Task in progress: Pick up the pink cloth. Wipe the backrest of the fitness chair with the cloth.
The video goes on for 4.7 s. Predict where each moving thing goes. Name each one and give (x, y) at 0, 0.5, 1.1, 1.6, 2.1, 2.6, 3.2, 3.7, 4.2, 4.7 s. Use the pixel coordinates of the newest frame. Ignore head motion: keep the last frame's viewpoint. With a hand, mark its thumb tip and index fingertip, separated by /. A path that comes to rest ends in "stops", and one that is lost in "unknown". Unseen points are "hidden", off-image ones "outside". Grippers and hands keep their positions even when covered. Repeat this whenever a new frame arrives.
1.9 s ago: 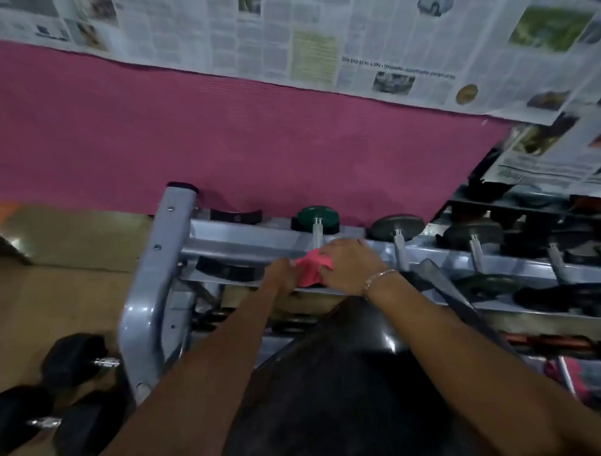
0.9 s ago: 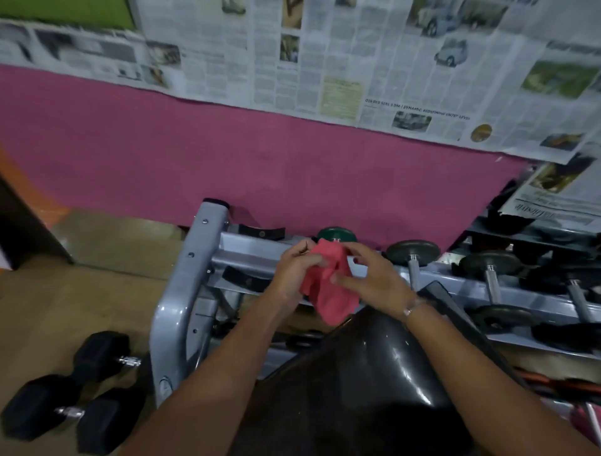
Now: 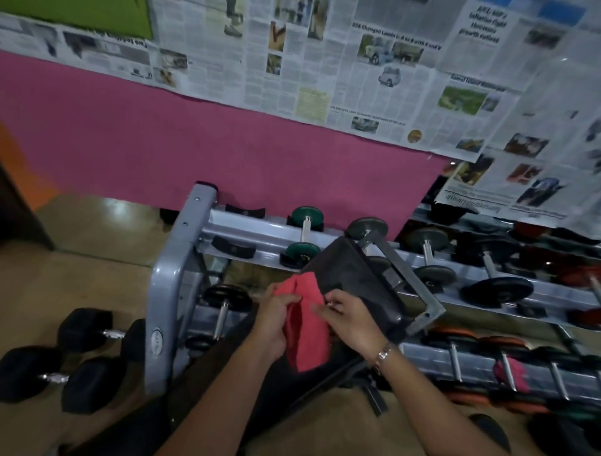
pink cloth: (306, 322) (380, 341) (389, 319) (401, 330) (397, 329) (385, 313) (377, 291) (365, 292) (352, 276) (354, 278)
left hand: (302, 300)/(299, 288) (382, 317)/(373, 318) (391, 322)/(385, 311) (392, 304)/(386, 295) (386, 310)/(380, 298) (375, 285)/(368, 276) (367, 262)/(361, 256) (357, 264)/(352, 257) (339, 248)/(336, 245) (338, 252)/(339, 255)
right hand: (311, 303)/(316, 311) (391, 282)/(380, 276) (388, 280)/(372, 276) (393, 278)/(374, 275) (397, 281)/(378, 276) (395, 280)/(379, 276) (393, 282)/(380, 276) stops

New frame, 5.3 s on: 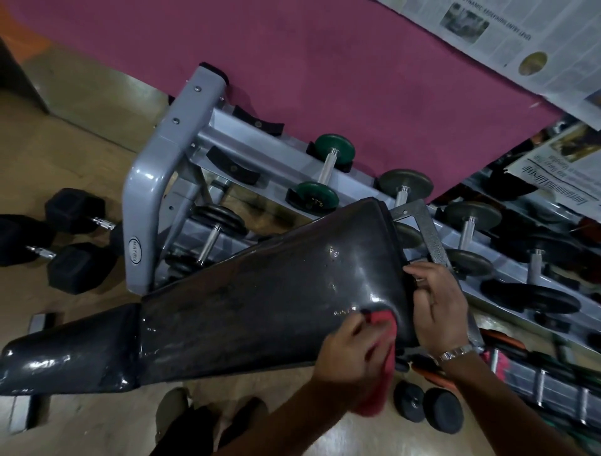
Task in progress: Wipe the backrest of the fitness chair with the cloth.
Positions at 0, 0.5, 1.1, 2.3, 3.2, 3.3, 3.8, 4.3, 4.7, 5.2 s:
pink cloth: (383, 362) (347, 367) (356, 326) (357, 284) (354, 263) (343, 270) (330, 261) (338, 297) (334, 326) (321, 367)
left hand: (386, 334)/(386, 327) (343, 338)/(344, 326) (352, 288)/(353, 279) (346, 245)/(345, 247) (342, 223)/(343, 221) (337, 232)/(338, 228) (319, 225)/(319, 227) (326, 258)/(326, 258) (324, 288)/(325, 285) (322, 339)/(323, 333)

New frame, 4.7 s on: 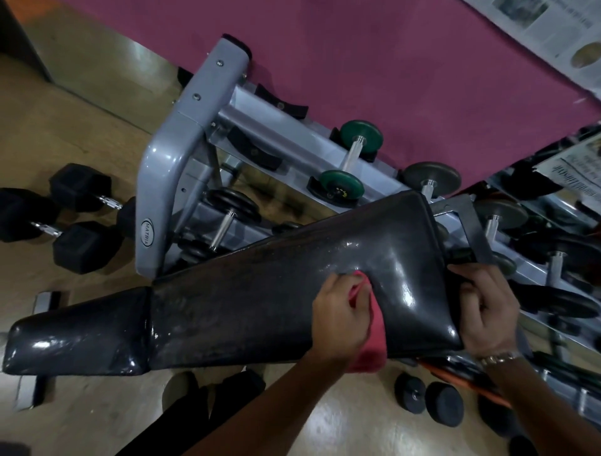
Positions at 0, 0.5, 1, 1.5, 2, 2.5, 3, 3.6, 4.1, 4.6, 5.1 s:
pink cloth: (373, 326) (356, 368) (328, 377) (315, 353) (334, 338) (358, 323) (352, 320) (351, 280) (347, 277) (334, 268) (343, 295)
left hand: (363, 286)/(363, 283) (357, 338)/(358, 332) (333, 353)/(336, 341) (316, 327)/(317, 318) (329, 304)/(332, 297) (350, 283)/(351, 282) (348, 285)/(349, 283) (341, 240)/(343, 240) (340, 239)/(340, 235) (327, 231)/(329, 225) (333, 257)/(335, 255)

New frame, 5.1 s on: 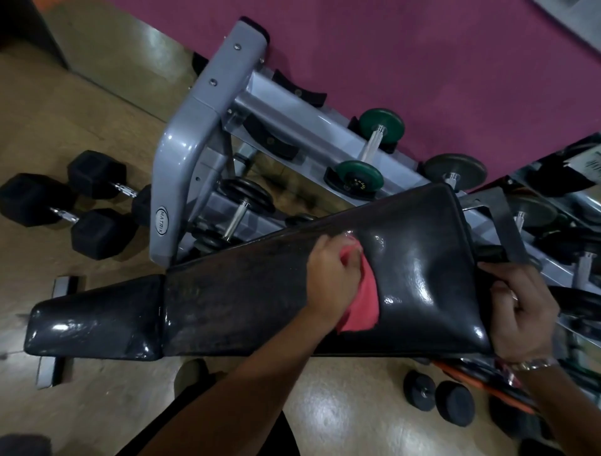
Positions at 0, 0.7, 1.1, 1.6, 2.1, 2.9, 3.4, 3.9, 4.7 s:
pink cloth: (362, 291) (353, 359) (350, 365) (331, 369) (302, 370) (324, 322) (337, 305) (324, 290) (322, 289)
left hand: (353, 251)/(355, 249) (343, 319)/(347, 319) (338, 327)/(342, 327) (330, 338)/(333, 331) (300, 336)/(304, 335) (313, 283)/(316, 282) (327, 266)/(327, 264) (315, 251)/(316, 251) (310, 250)/(310, 249)

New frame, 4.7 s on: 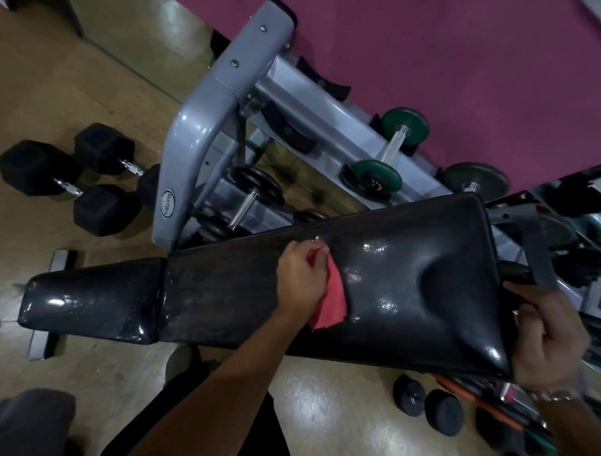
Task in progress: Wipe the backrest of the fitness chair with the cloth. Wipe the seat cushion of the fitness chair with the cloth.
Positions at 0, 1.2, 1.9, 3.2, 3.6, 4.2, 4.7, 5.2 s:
pink cloth: (332, 291) (328, 328) (305, 378) (293, 345) (307, 319) (298, 290) (300, 255) (302, 286)
left hand: (322, 249)/(323, 248) (316, 286)/(316, 286) (297, 345)/(300, 341) (282, 310)/(283, 303) (296, 279)/(298, 275) (289, 251)/(290, 249) (294, 221)/(294, 220) (295, 250)/(296, 246)
right hand: (527, 304)/(505, 288) (348, 308)/(345, 283) stops

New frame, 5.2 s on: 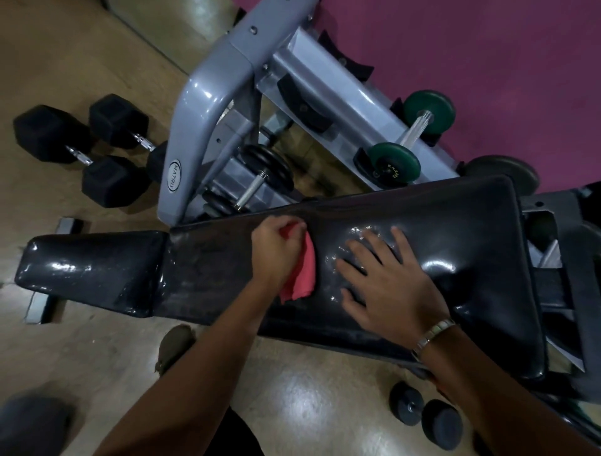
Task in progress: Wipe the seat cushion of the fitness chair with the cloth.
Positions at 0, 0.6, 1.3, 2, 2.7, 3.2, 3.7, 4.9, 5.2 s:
pink cloth: (303, 266) (286, 305) (265, 344) (259, 327) (260, 303) (267, 265) (275, 250) (253, 304) (224, 330)
left hand: (300, 227)/(301, 223) (275, 265)/(277, 262) (248, 308)/(250, 308) (244, 291)/(246, 292) (248, 267)/(249, 270) (259, 228)/(261, 231) (273, 213)/(274, 216) (245, 268)/(245, 264) (221, 302)/(222, 298)
right hand: (350, 289)/(349, 261) (349, 289)/(349, 262) (349, 289)/(348, 261) (348, 287)/(349, 261) (349, 286)/(348, 259) (349, 287)/(349, 260) (350, 287)/(349, 260) (264, 271)/(266, 269) (266, 278)/(270, 269)

